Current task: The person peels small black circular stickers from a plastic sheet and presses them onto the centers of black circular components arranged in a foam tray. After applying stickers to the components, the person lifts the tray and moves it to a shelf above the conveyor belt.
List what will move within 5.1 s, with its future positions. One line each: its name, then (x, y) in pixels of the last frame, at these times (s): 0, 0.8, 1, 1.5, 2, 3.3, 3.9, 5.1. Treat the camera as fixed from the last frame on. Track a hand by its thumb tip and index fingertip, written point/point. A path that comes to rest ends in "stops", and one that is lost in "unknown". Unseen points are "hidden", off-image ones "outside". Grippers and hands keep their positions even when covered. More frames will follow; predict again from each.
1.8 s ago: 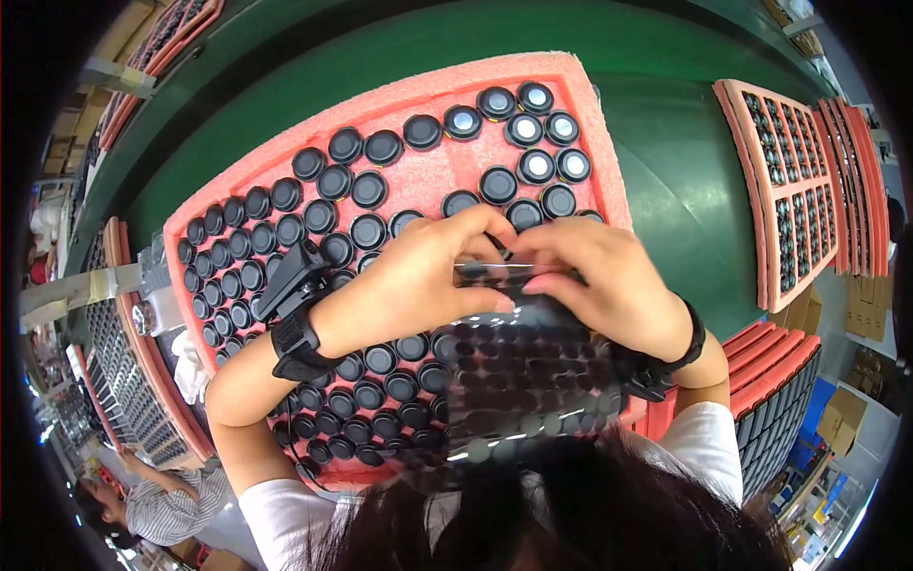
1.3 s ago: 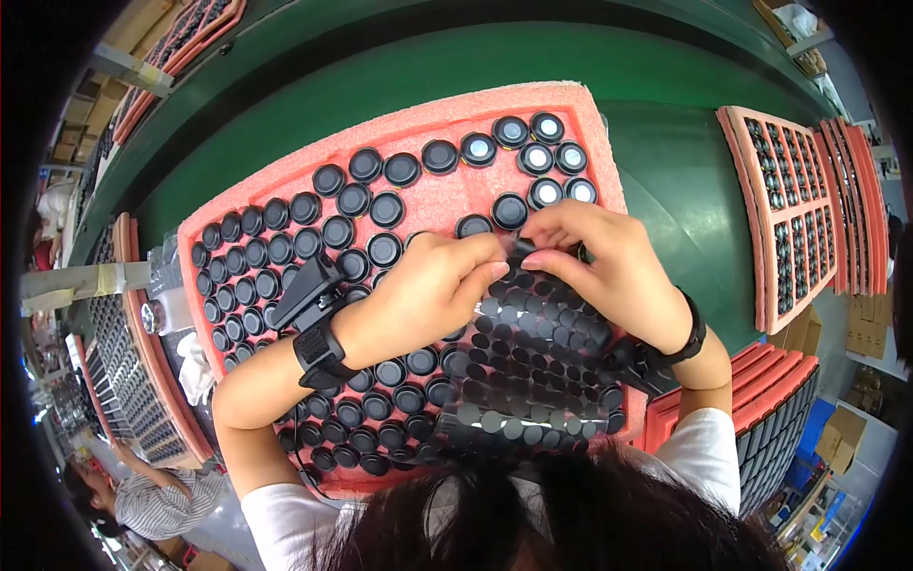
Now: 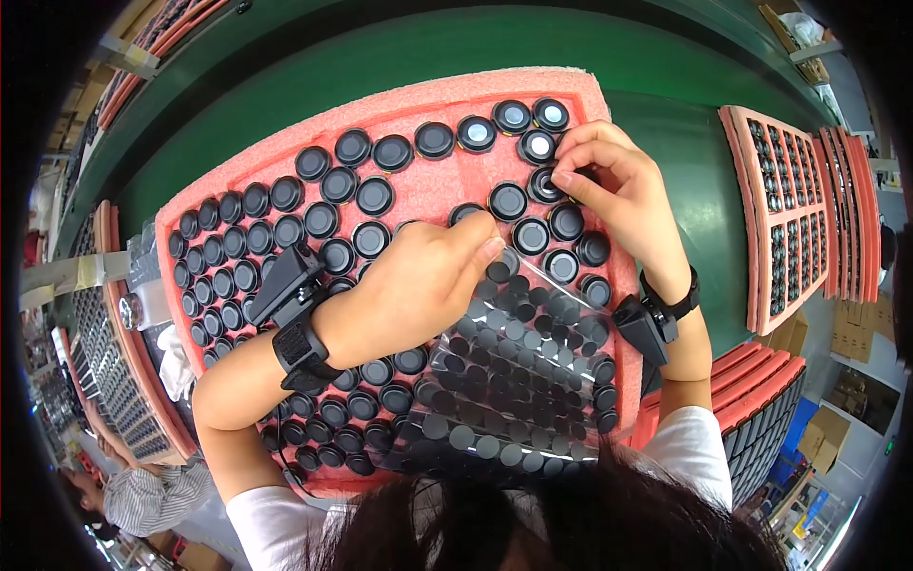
clear plastic sheet of black stickers: (506, 371) (507, 373) (507, 370) (508, 362) (495, 356) (494, 349) stops
small black round sticker: hidden hidden hidden hidden hidden hidden (529, 230) (540, 148)
left hand: (496, 252)/(478, 248) (491, 245)/(479, 254) (492, 244)/(479, 255) (486, 231)/(481, 240) (490, 249)/(488, 238) (479, 221)/(477, 224) (483, 224)/(470, 229) (486, 224)/(470, 227)
right hand: (563, 179)/(562, 176) (562, 185)/(564, 178) (562, 185)/(558, 166) (568, 286)/(570, 226) (543, 278)/(549, 240) (535, 237)/(548, 211) (537, 247)/(544, 235) (552, 143)/(554, 136)

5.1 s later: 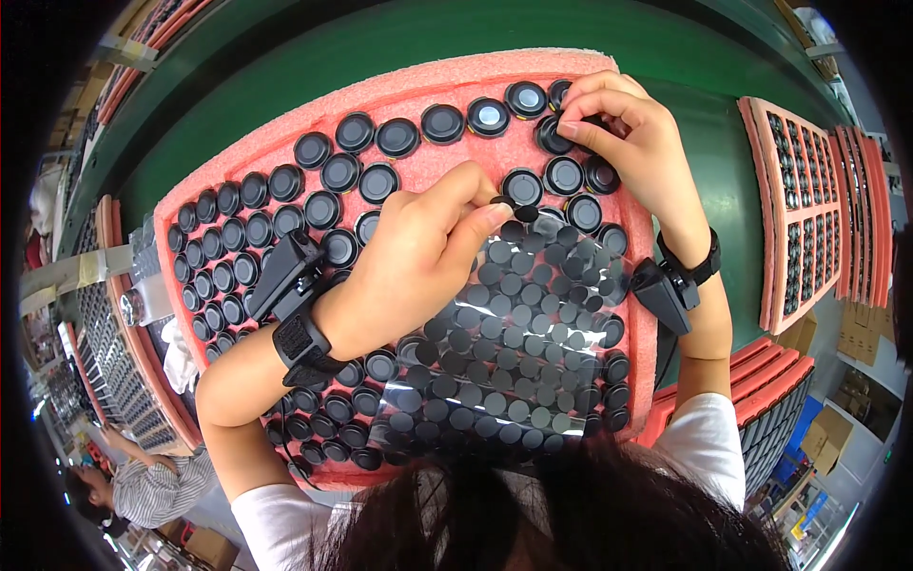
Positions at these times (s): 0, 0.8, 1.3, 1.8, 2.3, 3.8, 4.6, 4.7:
small black round sticker: (526, 214) (523, 211) (526, 215) (602, 134) (594, 132) hidden hidden hidden
small black round sticker: hidden hidden (503, 206) (506, 204) (505, 205) (521, 190) (569, 180) (575, 179)
left hand: (498, 213)/(481, 217) (498, 210)/(481, 213) (502, 213)/(485, 217) (503, 212)/(486, 216) (501, 212)/(484, 215) (508, 206)/(496, 207) (511, 197)/(503, 213) (505, 193)/(499, 211)
right hand: (568, 128)/(569, 120) (568, 125)/(571, 105) (536, 228)/(538, 201) (610, 144)/(611, 136) (606, 130)/(605, 124) (536, 193)/(533, 165) (546, 213)/(545, 202) (568, 215)/(570, 203)

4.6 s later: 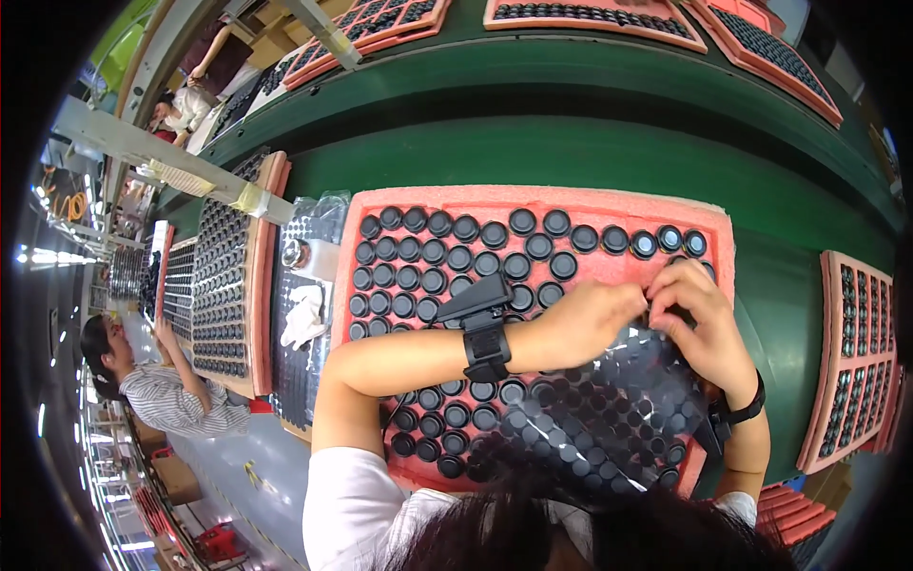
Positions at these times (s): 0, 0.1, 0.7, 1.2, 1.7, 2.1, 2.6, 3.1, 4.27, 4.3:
clear plastic sheet of black stickers: (606, 407) (603, 404) (604, 400) (604, 401) (604, 402) (602, 400) (564, 380) (525, 372) (560, 383) (561, 383)
small black round sticker: (678, 301) (682, 301) (700, 303) (698, 304) (696, 304) (699, 303) hidden hidden hidden hidden
right hand: (659, 319)/(661, 310) (672, 324)/(676, 315) (709, 304)/(711, 300) (705, 307)/(708, 304) (704, 308)/(708, 305) (712, 305)/(722, 279) (636, 308)/(641, 255) (574, 268)/(567, 239) (582, 275)/(585, 265) (583, 276)/(586, 266)

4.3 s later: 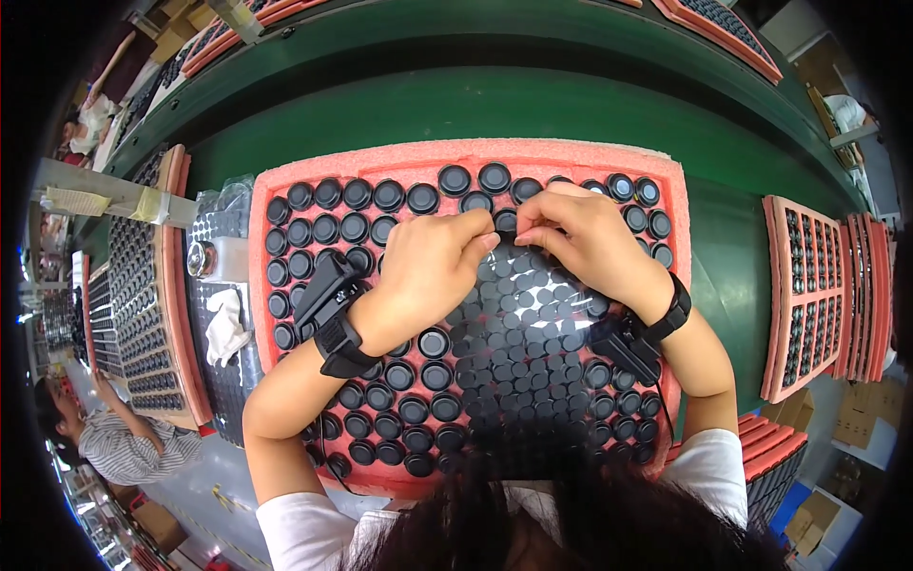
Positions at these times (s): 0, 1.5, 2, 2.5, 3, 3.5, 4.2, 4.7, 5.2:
clear plastic sheet of black stickers: (524, 357) (520, 347) (522, 350) (520, 349) (517, 344) (524, 342) (519, 355) (504, 353) (510, 351)
small black round sticker: (511, 237) (594, 197) (591, 197) hidden hidden hidden hidden (619, 186) (619, 186)
small black round sticker: hidden hidden hidden hidden hidden hidden (541, 251) (635, 180) hidden
left hand: (492, 237)/(477, 239) (484, 243)/(469, 242) (484, 242)/(469, 243) (488, 237)/(473, 239) (499, 246)/(483, 246) (500, 239)/(485, 236) (492, 241)/(478, 237) (473, 233)/(461, 229) (476, 241)/(462, 239)
right hand: (531, 235)/(535, 224) (603, 199)/(605, 187) (599, 195)/(602, 177) (541, 238)/(542, 218) (552, 243)/(554, 229) (551, 234)/(555, 225) (564, 249)/(567, 243) (640, 174)/(643, 172) (619, 184)/(621, 177)

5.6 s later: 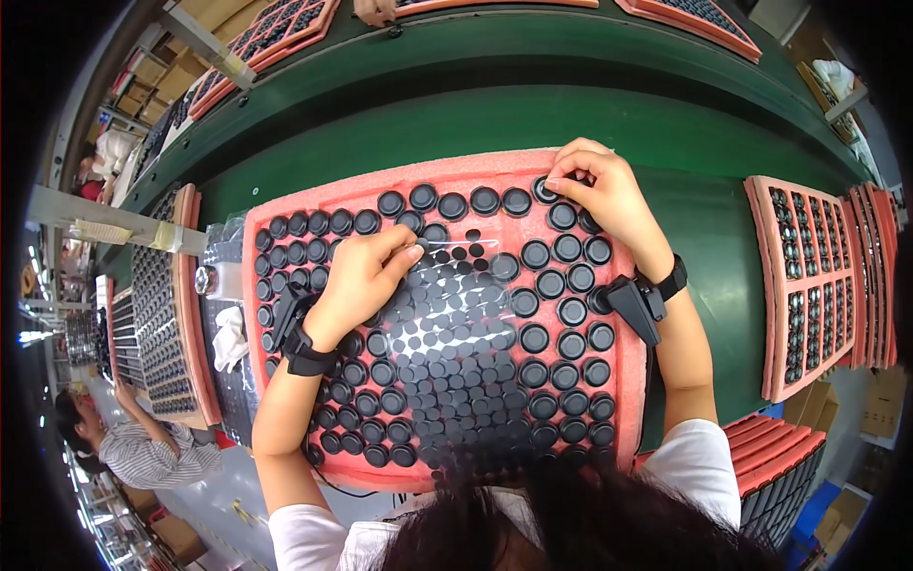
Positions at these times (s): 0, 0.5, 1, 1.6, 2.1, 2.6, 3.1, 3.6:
clear plastic sheet of black stickers: (456, 360) (459, 366) (429, 388) (423, 391) (414, 380) (435, 395) (451, 425) (441, 406)
left hand: (417, 253)/(406, 252) (401, 256)/(393, 254) (338, 308)/(332, 305) (343, 322)/(338, 320) (346, 326)/(339, 320) (361, 325)/(355, 317) (399, 322)/(396, 315) (377, 322)/(383, 321)
right hand: (554, 184)/(555, 178) (552, 179)/(554, 172) (547, 177)/(552, 171) (551, 180)/(557, 177) (553, 186)/(559, 181) (559, 177)/(562, 164) (419, 327)/(415, 309) (517, 242)/(521, 238)

